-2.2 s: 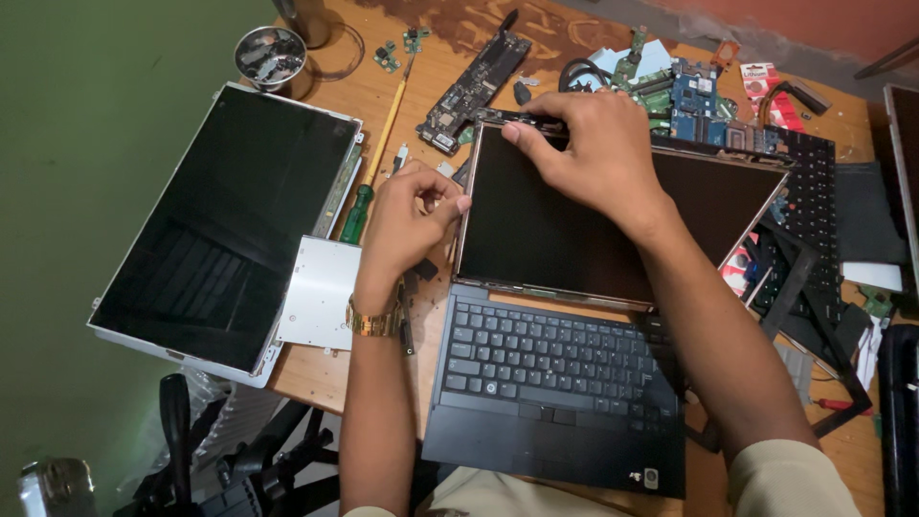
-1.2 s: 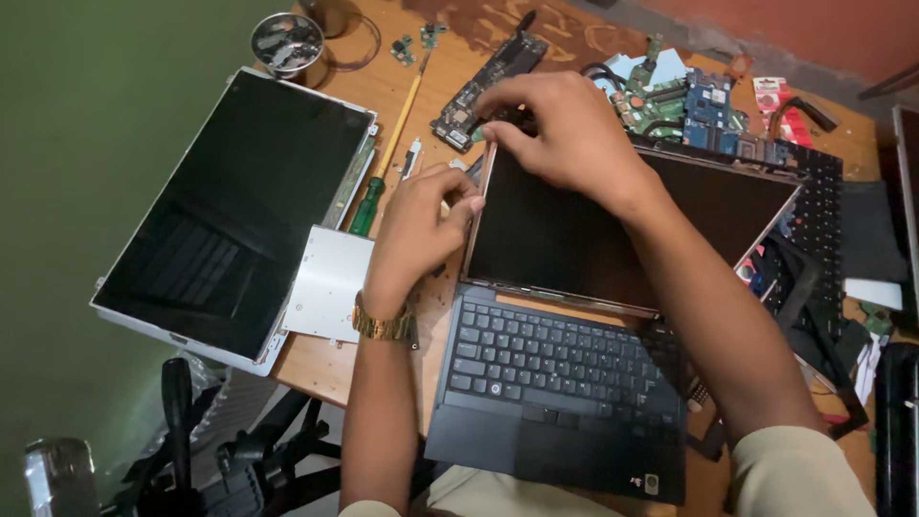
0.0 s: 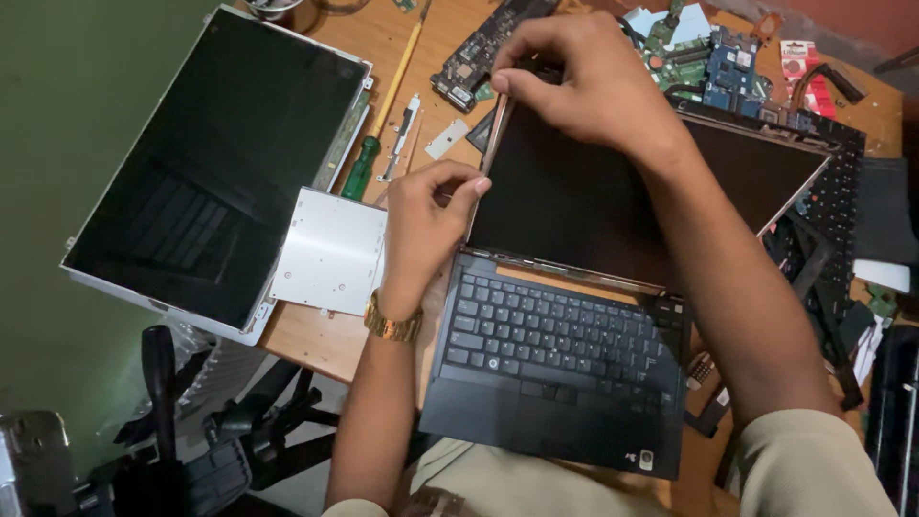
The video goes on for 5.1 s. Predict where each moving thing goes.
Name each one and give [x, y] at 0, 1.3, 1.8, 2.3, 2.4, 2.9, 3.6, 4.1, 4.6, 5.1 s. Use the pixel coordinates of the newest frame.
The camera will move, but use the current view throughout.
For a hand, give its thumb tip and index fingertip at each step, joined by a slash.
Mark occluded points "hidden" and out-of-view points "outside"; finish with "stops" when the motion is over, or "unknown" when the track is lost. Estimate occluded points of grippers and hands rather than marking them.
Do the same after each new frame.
right hand: [499, 81]/[501, 66] [516, 62]/[502, 47] [512, 73]/[503, 54] [513, 74]/[502, 54] [511, 75]/[501, 51] [511, 74]/[501, 49] [512, 74]/[502, 52] stops

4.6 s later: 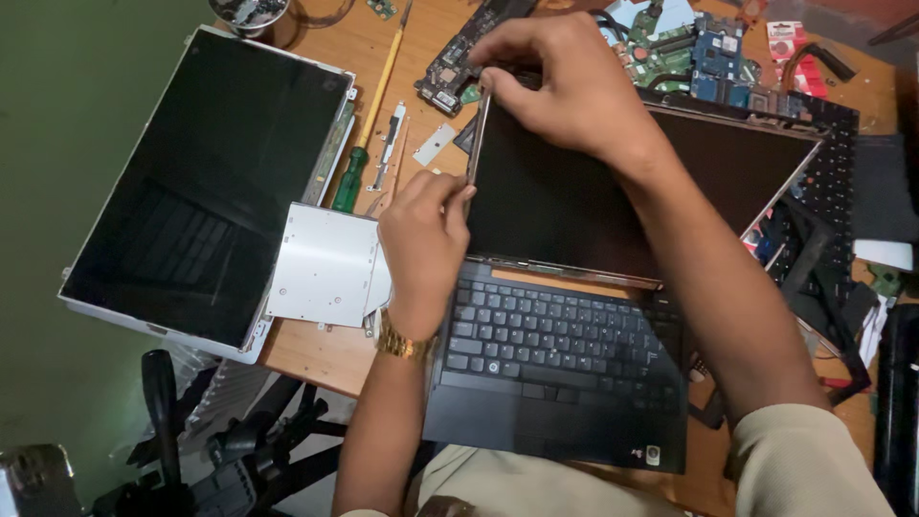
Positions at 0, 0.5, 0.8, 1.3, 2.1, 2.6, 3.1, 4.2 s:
left hand: [466, 187]/[462, 182] [464, 184]/[462, 173] [462, 195]/[462, 181] [459, 198]/[463, 177] [481, 213]/[466, 177] [445, 193]/[446, 177] [461, 212]/[460, 194] [451, 240]/[450, 223]
right hand: [488, 72]/[477, 51] [485, 75]/[476, 54] [487, 81]/[478, 61] [488, 82]/[477, 61] [491, 80]/[478, 61] [492, 85]/[478, 67] [489, 80]/[478, 61] [476, 88]/[471, 59]

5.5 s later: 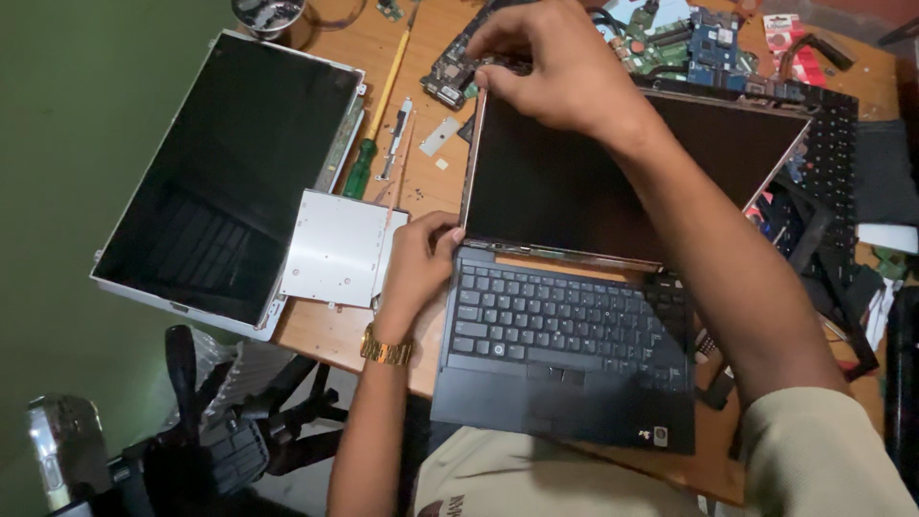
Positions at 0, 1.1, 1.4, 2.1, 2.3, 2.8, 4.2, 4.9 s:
screwdriver with stars-and-stripes handle: [705, 340] [705, 340] [705, 340] [705, 340] [705, 340] [705, 340] [745, 322] [801, 378]
left hand: [457, 233]/[459, 224] [463, 230]/[462, 226] [464, 230]/[461, 229] [464, 237]/[461, 227] [459, 238]/[450, 214] [400, 211]/[399, 204] [417, 202]/[414, 197] [432, 268]/[432, 262]
right hand: [485, 72]/[479, 50] [487, 41]/[486, 49] [477, 77]/[484, 57] [494, 43]/[511, 48] [553, 14]/[552, 12] [736, 263]/[757, 226] [745, 363]/[741, 331] [820, 403]/[779, 395]

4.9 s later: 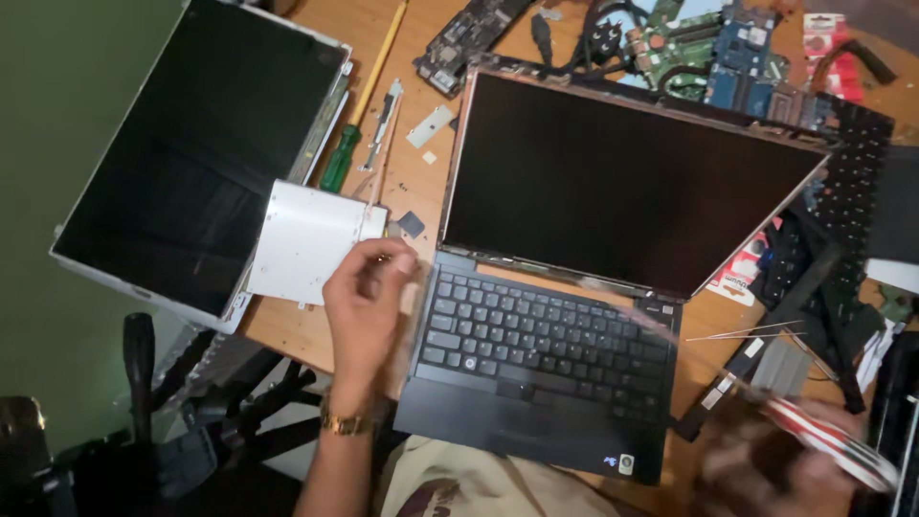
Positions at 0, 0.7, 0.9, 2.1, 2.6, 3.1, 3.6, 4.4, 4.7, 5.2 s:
screwdriver with stars-and-stripes handle: [787, 414] [645, 389] [659, 379] [633, 275] [550, 250] [530, 246] [525, 250] [478, 165] [397, 132] [539, 151]
left hand: [402, 260]/[404, 253] [443, 307]/[447, 303] [447, 307]/[455, 306] [477, 65]/[492, 46] [484, 75]/[491, 56] [488, 78]/[495, 58] [487, 76]/[494, 57] [484, 78]/[483, 45] [482, 75]/[483, 44] [492, 67]/[495, 41]
right hand: [804, 440]/[761, 425] [683, 421]/[666, 377] [700, 405]/[685, 361] [600, 236]/[628, 218] [525, 212]/[536, 194] [511, 221]/[517, 190] [507, 228]/[515, 195] [499, 173]/[517, 102] [468, 158]/[427, 119] [608, 222]/[615, 162]

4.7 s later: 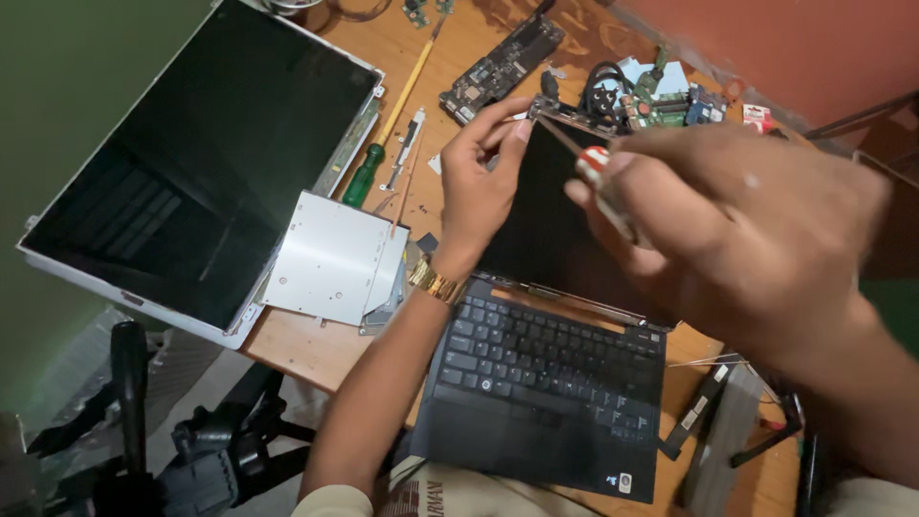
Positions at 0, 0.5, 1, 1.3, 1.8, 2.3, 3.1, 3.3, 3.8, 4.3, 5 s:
screwdriver with stars-and-stripes handle: [597, 167] [644, 197] [611, 193] [606, 193] [587, 182] [593, 186] [619, 188] [597, 185] [607, 184] [591, 182] [594, 184]
right hand: [591, 196]/[613, 160] [670, 261]/[684, 213] [623, 260]/[650, 200] [621, 251]/[656, 197] [627, 258]/[624, 200] [608, 266]/[662, 200] [625, 238]/[660, 178] [624, 257]/[683, 204] [645, 231]/[658, 190] [650, 214]/[675, 200] [628, 240]/[677, 225]

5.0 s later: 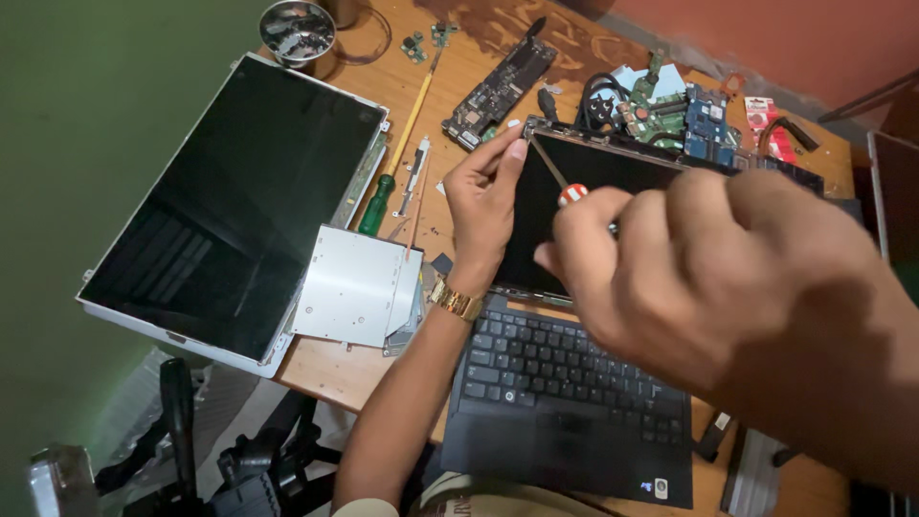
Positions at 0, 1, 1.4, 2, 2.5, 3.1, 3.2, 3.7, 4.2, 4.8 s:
screwdriver with stars-and-stripes handle: [574, 197] [551, 199] [546, 207] [569, 216] [589, 225] [825, 382] [791, 379] [724, 397] [719, 382] [647, 399]
left hand: [519, 148]/[519, 126] [516, 148]/[519, 129] [516, 149]/[517, 128] [513, 151]/[515, 130] [512, 153]/[513, 130] [426, 171]/[415, 179] [425, 214]/[415, 216] [448, 236]/[442, 231] [443, 211]/[439, 209] [463, 333]/[469, 334]
right hand: [612, 246]/[656, 227] [601, 244]/[595, 203] [605, 267]/[603, 222] [600, 272]/[570, 200] [604, 268]/[635, 216] [811, 402]/[810, 383] [796, 399]/[797, 380] [749, 419]/[752, 395] [752, 395]/[747, 376] [682, 410]/[659, 396]

